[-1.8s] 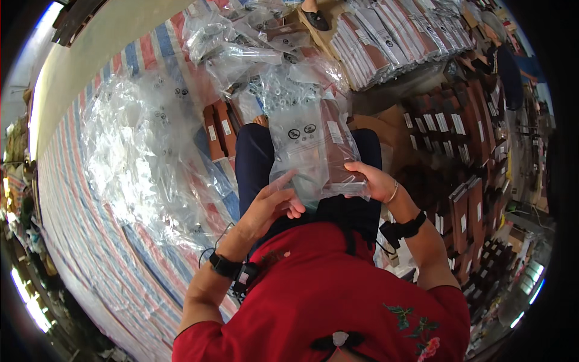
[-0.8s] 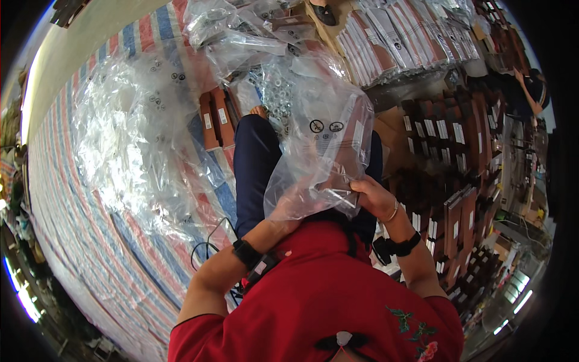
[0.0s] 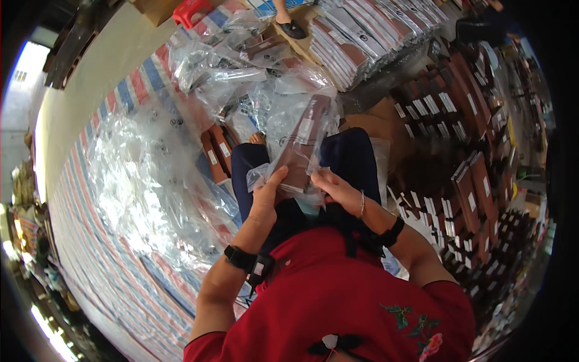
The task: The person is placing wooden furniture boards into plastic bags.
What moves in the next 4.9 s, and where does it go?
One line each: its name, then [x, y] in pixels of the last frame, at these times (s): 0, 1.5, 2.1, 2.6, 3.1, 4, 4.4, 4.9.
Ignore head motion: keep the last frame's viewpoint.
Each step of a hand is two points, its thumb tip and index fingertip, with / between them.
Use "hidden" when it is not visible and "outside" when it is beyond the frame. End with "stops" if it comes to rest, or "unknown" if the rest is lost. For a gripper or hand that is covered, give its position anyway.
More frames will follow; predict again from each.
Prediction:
clear plastic bag: [297, 149] [282, 142] [304, 191] [297, 190] [242, 196] hidden hidden hidden
bundle of brown wooden boards: [304, 145] [285, 134] [293, 196] [301, 194] [346, 166] [316, 208] [302, 176] [303, 157]
white wrapping sheet: hidden hidden hidden hidden [340, 151] [311, 192] [286, 165] [288, 137]
left hand: [286, 169]/[288, 168] [242, 169]/[246, 155] [234, 209]/[237, 190] [244, 215]/[244, 191] [192, 219]/[188, 217] [263, 232]/[278, 196] [285, 202]/[290, 189] [300, 190]/[297, 172]
right hand: [312, 179]/[310, 176] [338, 170]/[333, 167] [370, 185]/[362, 186] [343, 194]/[345, 167] [400, 160]/[396, 151] [371, 173]/[363, 137] [322, 140]/[318, 131] [294, 170]/[299, 150]

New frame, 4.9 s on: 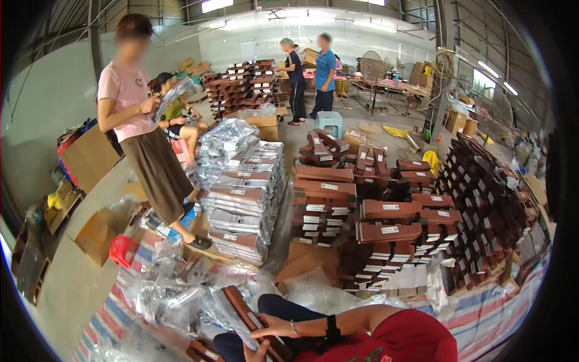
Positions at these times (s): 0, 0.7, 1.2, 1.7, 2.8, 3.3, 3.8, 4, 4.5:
white wrapping sheet: [233, 319] [223, 320] [235, 319] [234, 328] [221, 339] [212, 343] [241, 330] [235, 335] hidden
left hand: [266, 343]/[259, 335] [238, 337]/[244, 332] [245, 324]/[247, 317] [253, 327]/[251, 318] [242, 348]/[257, 334] [237, 348]/[240, 337] [272, 344]/[272, 340] [256, 344]/[256, 336] outside
right hand: [252, 335]/[251, 322] [255, 324]/[252, 323] [258, 316]/[250, 314] [257, 324]/[251, 316] [268, 313]/[262, 316] [269, 319]/[256, 307] [255, 332]/[251, 317] [258, 328]/[256, 325] [248, 329]/[244, 324]

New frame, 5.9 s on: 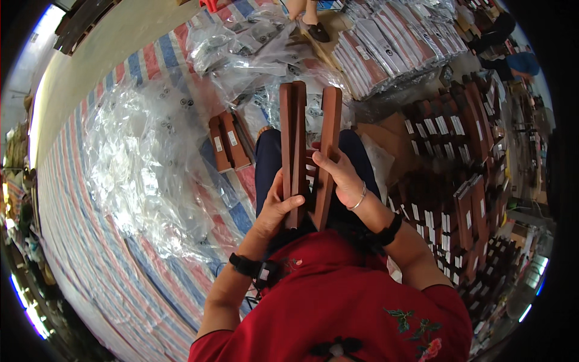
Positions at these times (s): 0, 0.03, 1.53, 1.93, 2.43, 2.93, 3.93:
bundle of brown wooden boards: [308, 154] [308, 154] [330, 131] [275, 105] [225, 160] [214, 166] hidden
clear plastic bag: hidden hidden hidden hidden [238, 78] [238, 78] [291, 57]
left hand: [308, 200]/[298, 166] [307, 200]/[297, 166] [339, 175]/[299, 129] [266, 118]/[256, 104] [230, 147]/[228, 148] [227, 154]/[225, 154] [281, 50]/[284, 55]
right hand: [316, 154]/[313, 147] [316, 153]/[313, 147] [316, 128]/[320, 116] [310, 104]/[311, 86] [355, 145]/[357, 137] [359, 146]/[359, 140] [352, 146]/[352, 138]

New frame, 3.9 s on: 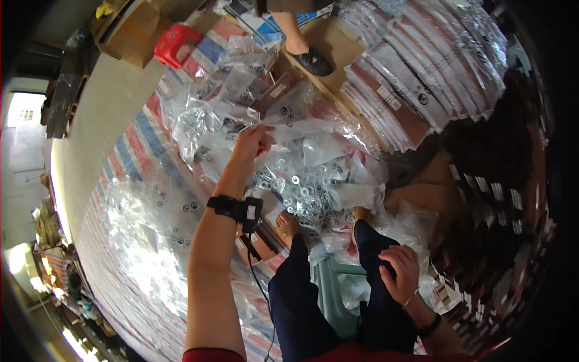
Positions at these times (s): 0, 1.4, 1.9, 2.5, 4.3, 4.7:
clear plastic bag: [285, 127] [331, 358] [343, 317] [343, 300] [335, 293] [335, 305]
bundle of brown wooden boards: hidden outside [365, 331] [368, 298] [348, 312] [351, 322]
white wrapping sheet: hidden outside [361, 330] [365, 298] [346, 312] [350, 322]
left hand: [267, 127]/[274, 129] outside [267, 353]/[243, 321] [247, 305]/[242, 299] [297, 321]/[301, 301] [305, 337]/[306, 315]
right hand: [384, 268]/[385, 258] [397, 328]/[394, 327] [404, 283]/[398, 285] [413, 276]/[411, 276] [398, 303]/[400, 290] [408, 309]/[404, 301]

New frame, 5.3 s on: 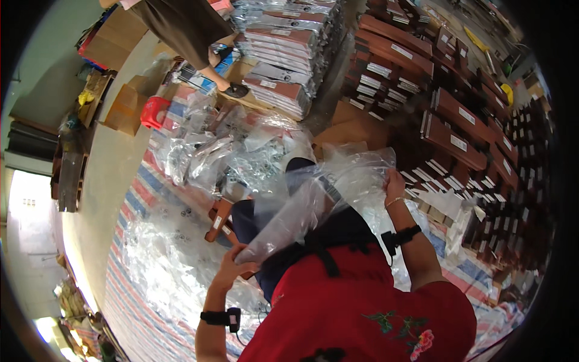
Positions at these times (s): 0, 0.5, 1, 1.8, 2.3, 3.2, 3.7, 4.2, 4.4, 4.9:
clear plastic bag: [321, 197] [296, 176] [228, 158] [235, 142] [253, 129] [205, 231] hidden hidden hidden hidden
bundle of brown wooden boards: [285, 222] [233, 220] [209, 246] [213, 246] [218, 252] [178, 245] [171, 315] [232, 240] [277, 247] [277, 211]
white wrapping sheet: [283, 222] [230, 219] [205, 246] [208, 245] [213, 251] [178, 247] [168, 316] [233, 241] [280, 253] [277, 216]
left hand: [258, 268]/[252, 250] [227, 269]/[228, 254] [218, 285]/[219, 274] [223, 286]/[225, 276] [229, 288]/[231, 280] [210, 282]/[210, 270] [192, 324]/[194, 321] [221, 285]/[212, 269] [247, 279]/[238, 251] [241, 236]/[207, 211]
right hand: [391, 169]/[385, 175] [363, 157]/[355, 157] [278, 97]/[271, 90] [263, 94]/[256, 92] [259, 101]/[252, 97] [265, 238]/[248, 236] [291, 210]/[281, 207] [285, 188]/[273, 157] [320, 223]/[300, 202] [326, 243]/[306, 218]

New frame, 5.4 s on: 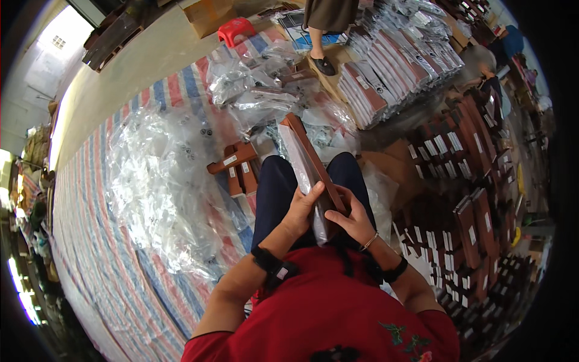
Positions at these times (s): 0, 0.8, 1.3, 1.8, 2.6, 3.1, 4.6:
bundle of brown wooden boards: [312, 172] [318, 164] [307, 176] [302, 168] [319, 173] [317, 185] [420, 154]
white wrapping sheet: [303, 176] [305, 185] [297, 190] [298, 188] [297, 190] [299, 195] [329, 160]
left hand: [322, 185]/[323, 179] [293, 183]/[314, 185] [288, 185]/[308, 180] [296, 184]/[300, 174] [296, 187]/[296, 174] [298, 192]/[300, 183] [324, 160]/[326, 145]
right hand: [326, 216]/[335, 188] [330, 203]/[330, 177] [323, 217]/[336, 193] [319, 219]/[334, 187] [335, 210]/[331, 187] [325, 220]/[323, 195] [409, 206]/[412, 174]

